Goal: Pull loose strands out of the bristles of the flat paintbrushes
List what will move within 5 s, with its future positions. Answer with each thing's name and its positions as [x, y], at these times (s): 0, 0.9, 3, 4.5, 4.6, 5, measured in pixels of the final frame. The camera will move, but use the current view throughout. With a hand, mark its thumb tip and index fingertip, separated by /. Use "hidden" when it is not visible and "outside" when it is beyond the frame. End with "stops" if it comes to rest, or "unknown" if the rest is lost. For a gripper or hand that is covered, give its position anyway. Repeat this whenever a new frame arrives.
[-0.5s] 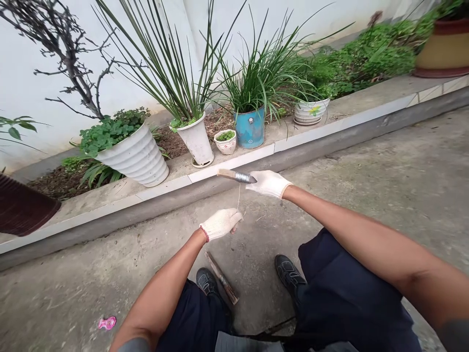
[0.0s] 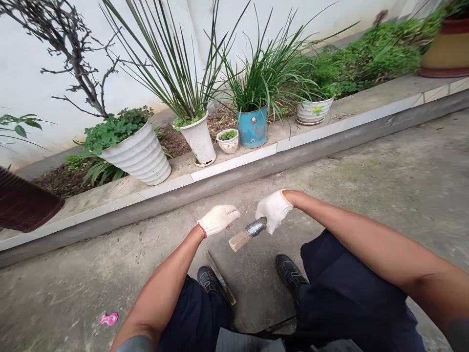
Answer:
wooden stick with thick silver winding: [256, 228] [256, 229] [246, 213] hidden [256, 227] [242, 179]
right hand: [273, 235]/[270, 228] [266, 235]/[264, 225] [253, 219]/[256, 210] unknown

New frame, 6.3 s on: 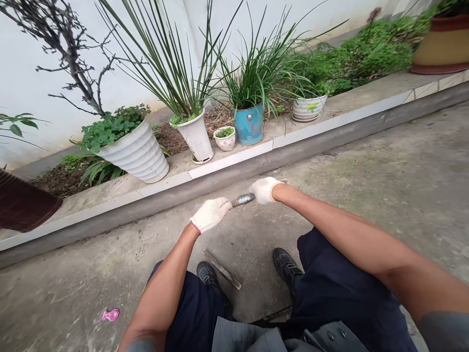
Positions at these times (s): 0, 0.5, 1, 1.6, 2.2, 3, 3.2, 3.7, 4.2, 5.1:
wooden stick with thick silver winding: [245, 198] [240, 199] [248, 208] [238, 174] [249, 219] [244, 202] [248, 217] [239, 176] [249, 220] [250, 214]
right hand: [262, 203]/[258, 201] [249, 210]/[250, 207] [266, 211]/[262, 208] [241, 185]/[244, 183] [265, 227]/[264, 221] [261, 205]/[256, 204] [264, 220]/[261, 217] [244, 189]/[246, 187] [266, 225]/[264, 221] [268, 216]/[264, 213]

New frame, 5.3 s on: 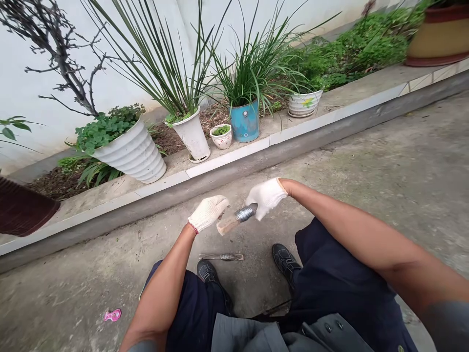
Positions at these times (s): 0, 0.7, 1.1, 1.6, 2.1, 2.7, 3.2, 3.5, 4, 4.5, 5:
wooden stick with thick silver winding: [245, 213] [244, 201] [238, 199] [244, 195] [241, 201] [247, 200] [234, 181] [240, 180] [241, 205] [243, 180] [236, 197]
right hand: [256, 218]/[257, 213] [261, 204]/[257, 202] [249, 211]/[249, 207] [259, 199]/[256, 197] [252, 211]/[252, 207] [264, 204]/[260, 201] [239, 194]/[243, 191] [254, 187]/[252, 184] [252, 215]/[254, 209] [256, 187]/[255, 184] [245, 207]/[246, 202]

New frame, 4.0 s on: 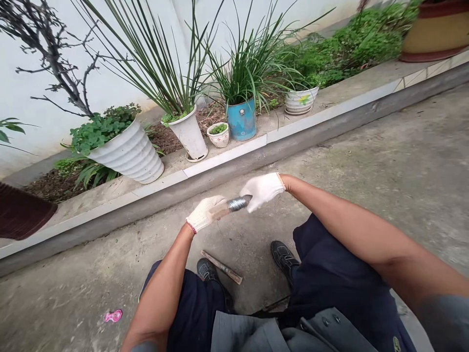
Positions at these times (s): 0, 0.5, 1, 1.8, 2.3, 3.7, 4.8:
wooden stick with thick silver winding: [238, 203] [241, 179] [233, 196] [245, 218] [235, 164] [246, 220] [240, 214]
left hand: [228, 206]/[227, 211] [228, 203]/[229, 211] [228, 203]/[229, 211] [222, 202]/[224, 209] [232, 206]/[231, 215] [220, 200]/[221, 207] [224, 205]/[223, 213]
right hand: [250, 213]/[251, 207] [254, 186]/[252, 182] [242, 206]/[244, 201] [262, 223]/[259, 216] [239, 175]/[243, 173] [262, 228]/[260, 219] [253, 220]/[252, 214]

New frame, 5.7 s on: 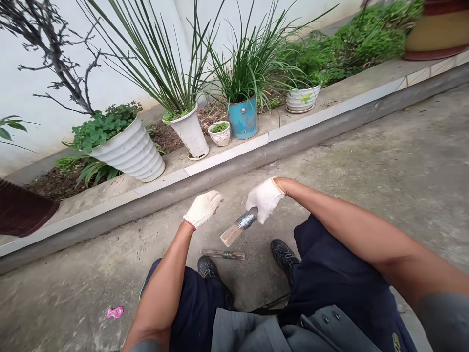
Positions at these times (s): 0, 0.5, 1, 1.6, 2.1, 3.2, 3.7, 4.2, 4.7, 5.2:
wooden stick with thick silver winding: [246, 219] [239, 170] [241, 210] [249, 192] [230, 177] [235, 172] [234, 225] [239, 201] [222, 187] [253, 243]
left hand: [220, 197]/[221, 205] [233, 205]/[228, 216] [226, 202]/[225, 210] [226, 201]/[226, 210] [227, 200]/[227, 209] [229, 204]/[232, 210] [227, 227]/[229, 232] [219, 223]/[223, 226] [227, 226]/[230, 231] [217, 223]/[220, 227]
right hand: [264, 225]/[261, 218] [250, 178]/[249, 175] [254, 218]/[254, 212] [264, 194]/[260, 191] [236, 189]/[241, 185] [243, 179]/[244, 177] [247, 233]/[249, 221] [257, 202]/[253, 198] [233, 201]/[236, 193] [273, 245]/[268, 238]

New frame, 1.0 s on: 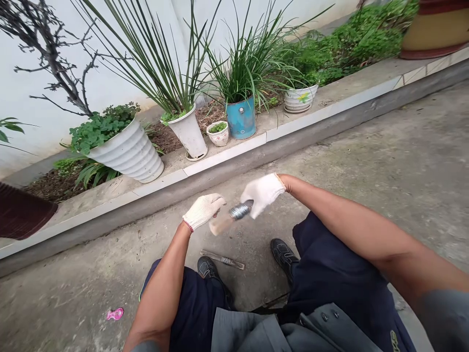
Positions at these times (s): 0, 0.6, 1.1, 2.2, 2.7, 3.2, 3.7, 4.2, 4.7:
wooden stick with thick silver winding: [240, 210] [248, 192] [229, 177] [234, 172] [233, 225] [238, 201] [221, 188] [252, 243] [227, 167]
left hand: [225, 202]/[224, 210] [225, 201]/[225, 210] [226, 200]/[227, 209] [228, 204]/[231, 211] [226, 227]/[228, 232] [218, 223]/[222, 226] [226, 226]/[229, 231] [216, 223]/[219, 227] [222, 229]/[228, 231]
right hand: [253, 218]/[253, 212] [263, 193]/[259, 191] [235, 189]/[240, 185] [242, 179]/[243, 177] [246, 233]/[248, 221] [256, 202]/[252, 198] [232, 201]/[234, 193] [272, 244]/[267, 238] [241, 181]/[239, 172]

